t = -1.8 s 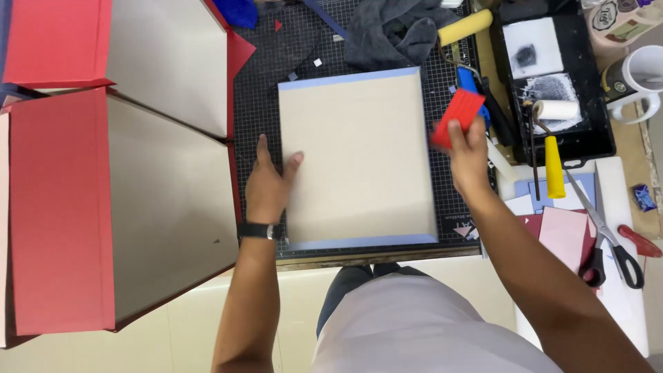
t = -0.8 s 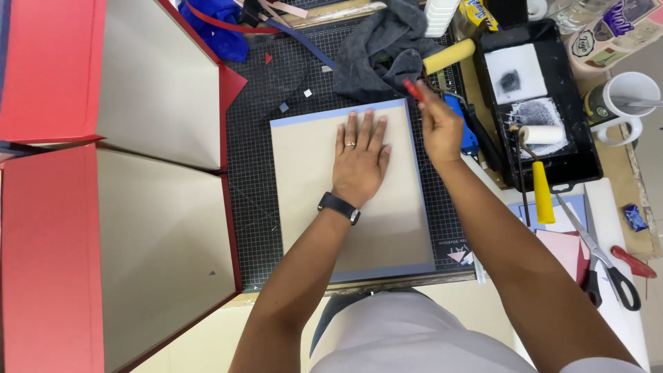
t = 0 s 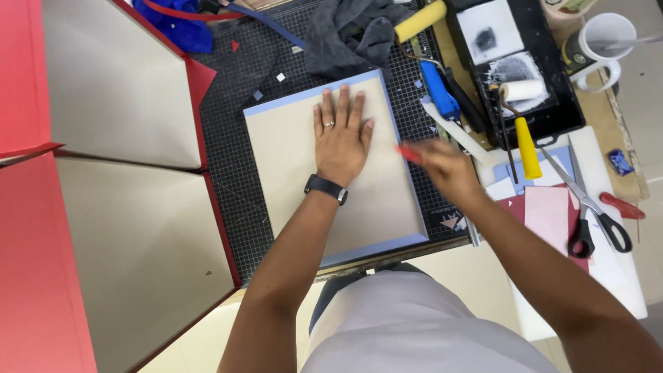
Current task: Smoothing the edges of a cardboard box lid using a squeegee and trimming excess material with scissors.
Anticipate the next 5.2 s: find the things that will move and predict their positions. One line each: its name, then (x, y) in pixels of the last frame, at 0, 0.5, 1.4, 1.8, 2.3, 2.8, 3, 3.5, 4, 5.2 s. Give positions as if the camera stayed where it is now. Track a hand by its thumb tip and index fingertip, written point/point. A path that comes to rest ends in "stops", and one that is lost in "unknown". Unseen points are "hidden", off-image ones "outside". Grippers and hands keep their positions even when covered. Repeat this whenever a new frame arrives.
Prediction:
beige box lid with blue edges: (336, 169) (336, 172) (335, 171) (310, 172) (310, 181) (311, 189) (314, 195) (309, 208) stops
red plastic squeegee: (409, 153) (463, 196) (451, 188) stops
small black-handled scissors: (458, 159) (458, 159) (458, 159) (458, 159) (451, 149) (449, 151) (445, 153) (437, 187) (410, 182) (441, 153)
left hand: (372, 123)/(363, 94) (387, 125)/(371, 90) (400, 140)/(378, 119) (384, 167)/(384, 146) (381, 214)/(380, 200) (386, 197)/(378, 196) (372, 200)/(363, 192) (359, 209)/(353, 202) (357, 211)/(353, 202) (358, 215)/(351, 205)
right hand: (413, 160)/(401, 149) (463, 205)/(474, 179) (425, 196)/(424, 177) (409, 226)/(408, 211) (447, 157)/(462, 157) (449, 162)/(461, 157) (451, 169)/(462, 160) (443, 212)/(458, 188) (430, 204)/(440, 174) (435, 171)/(451, 166)

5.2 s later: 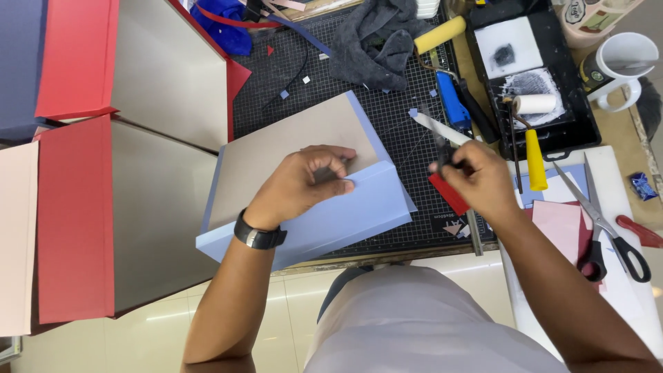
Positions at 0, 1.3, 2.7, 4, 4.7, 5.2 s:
beige box lid with blue edges: (306, 178) (336, 150) (350, 143) (351, 142) (350, 151) (348, 153)
small black-handled scissors: (442, 149) (473, 163) stops
white glue roller with yellow handle: (531, 138) (531, 138) (540, 72) (550, 62) (476, 153) (472, 193)
left hand: (351, 189)/(347, 181) (299, 176)/(262, 150) (441, 148)/(422, 105) (439, 141)/(424, 101) (422, 114)/(417, 74) (425, 88)/(433, 95)
right hand: (438, 168)/(453, 164) (405, 142)/(411, 124) (538, 91)/(545, 72) (555, 76)/(556, 66) (501, 191)/(489, 159) (491, 220)/(484, 197)

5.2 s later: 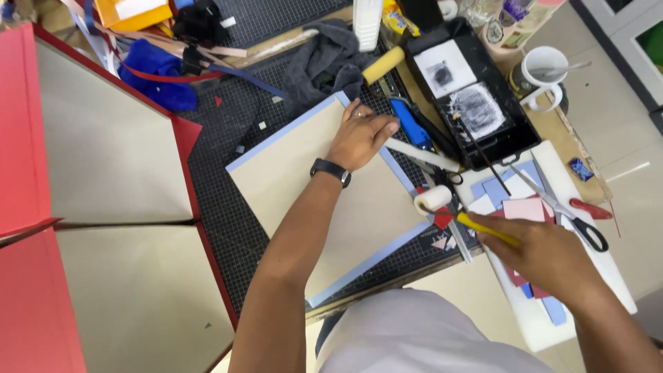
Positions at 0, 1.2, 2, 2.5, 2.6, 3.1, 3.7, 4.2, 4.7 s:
white glue roller with yellow handle: (462, 218) (480, 232) (436, 191) (370, 106) (377, 112) (362, 98) (362, 98) (368, 108) (494, 138)
left hand: (392, 124)/(398, 126) (393, 121)/(403, 123) (342, 73)/(337, 62) (323, 56)/(340, 69) (314, 52)/(332, 67) (307, 49)/(320, 69) (312, 51)/(323, 67) (311, 48)/(327, 67) (302, 38)/(337, 54)
right hand: (483, 239)/(470, 216) (502, 255)/(491, 233) (454, 215)/(445, 190) (382, 125)/(373, 105) (392, 127)/(383, 113) (376, 112)/(366, 98) (374, 114)/(366, 98) (378, 126)/(368, 108) (503, 158)/(508, 134)

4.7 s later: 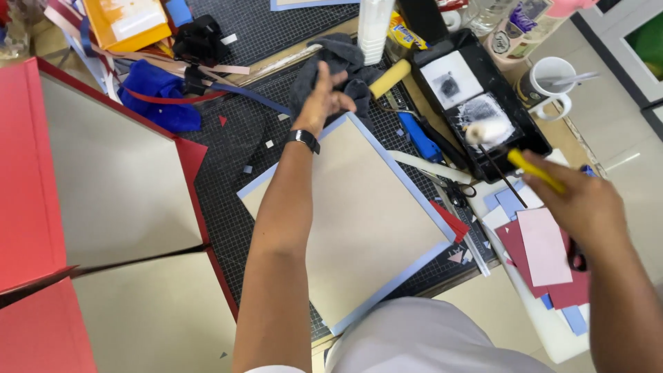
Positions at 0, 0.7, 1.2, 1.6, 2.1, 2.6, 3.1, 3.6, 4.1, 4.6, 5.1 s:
beige box lid with blue edges: (346, 220) (348, 217) (345, 219) (345, 219) (342, 220) (352, 223) (350, 230) stops
red plastic squeegee: (452, 222) (443, 212) (411, 176) (348, 108) (459, 256) (452, 204) (447, 163) (392, 174) (398, 186) (416, 189) (430, 153)
white glue roller with yellow handle: (515, 156) (502, 150) stops
left hand: (319, 65)/(350, 75) (356, 165)/(349, 150) (360, 171)/(345, 155) (359, 171)/(343, 156) (360, 168)/(343, 153) (288, 217)/(231, 187) (394, 194)/(378, 151) (387, 193)/(374, 164) (387, 194)/(361, 153) (380, 201)/(360, 166) (380, 200)/(360, 167)
right hand: (528, 179)/(530, 153) (455, 224)/(448, 205) (407, 178)/(408, 168) (349, 109)/(347, 101) (463, 250)/(455, 247) (446, 197)/(443, 181) (448, 159)/(451, 145) (409, 177)/(398, 168) (415, 188)/(402, 180) (442, 185)/(424, 183) (441, 165)/(440, 150)

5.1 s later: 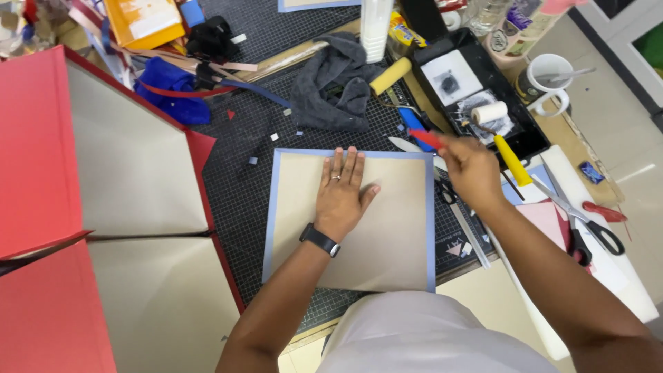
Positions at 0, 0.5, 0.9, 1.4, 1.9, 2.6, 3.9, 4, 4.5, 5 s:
beige box lid with blue edges: (350, 220) (349, 222) (350, 218) (350, 220) (350, 220) (350, 221) (349, 229) (348, 231) (345, 234) (343, 234)
red plastic squeegee: (426, 139) (356, 135) (422, 146) (451, 178) (428, 127) (389, 136) (323, 171) (321, 173) (292, 163) (280, 177)
dark grey cloth: (333, 84) (330, 82) (349, 99) (361, 111) (363, 104) (340, 90) stops
left hand: (379, 187)/(361, 155) (377, 187)/(359, 156) (375, 187)/(359, 153) (374, 189)/(358, 157) (376, 188)/(359, 156) (372, 185)/(340, 145) (323, 193)/(298, 167) (322, 195)/(296, 170) (320, 207)/(265, 182) (316, 211)/(253, 185)
right hand: (439, 154)/(438, 140) (341, 118)/(340, 101) (384, 142)/(377, 134) (417, 159)/(415, 149) (400, 94)/(404, 82) (397, 142)/(397, 129) (343, 180)/(326, 169) (344, 175)/(329, 174) (313, 164)/(295, 160) (302, 183)/(284, 176)

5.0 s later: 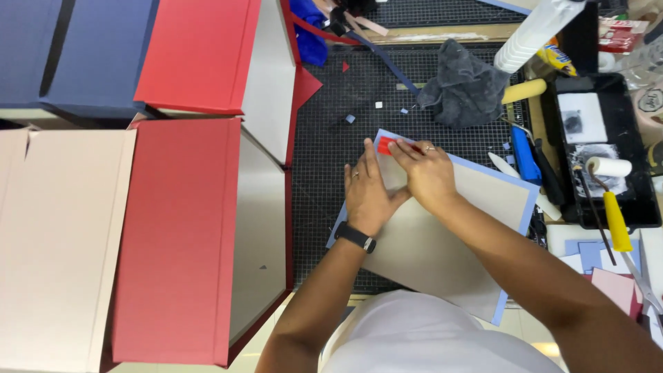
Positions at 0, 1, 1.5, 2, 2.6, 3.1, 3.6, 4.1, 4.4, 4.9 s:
beige box lid with blue edges: (435, 223) (435, 225) (439, 226) (438, 217) (408, 211) (409, 211) (407, 211) stops
red plastic squeegee: (387, 146) (405, 144) (445, 188) (520, 186) (495, 227) (453, 141) (475, 182) (508, 242) (511, 252) (514, 260)
left hand: (415, 191)/(366, 142) (419, 191)/(363, 140) (412, 181)/(372, 142) (405, 216)/(399, 180) (419, 133)/(399, 117) stops
right hand: (406, 160)/(391, 147) (426, 156)/(409, 147) (471, 194)/(452, 188) (537, 195)/(524, 180) (518, 227)/(498, 219) (466, 140)/(453, 137) (496, 180)/(477, 176) (533, 239)/(511, 238) (534, 247)/(515, 247) (537, 255)/(519, 254)

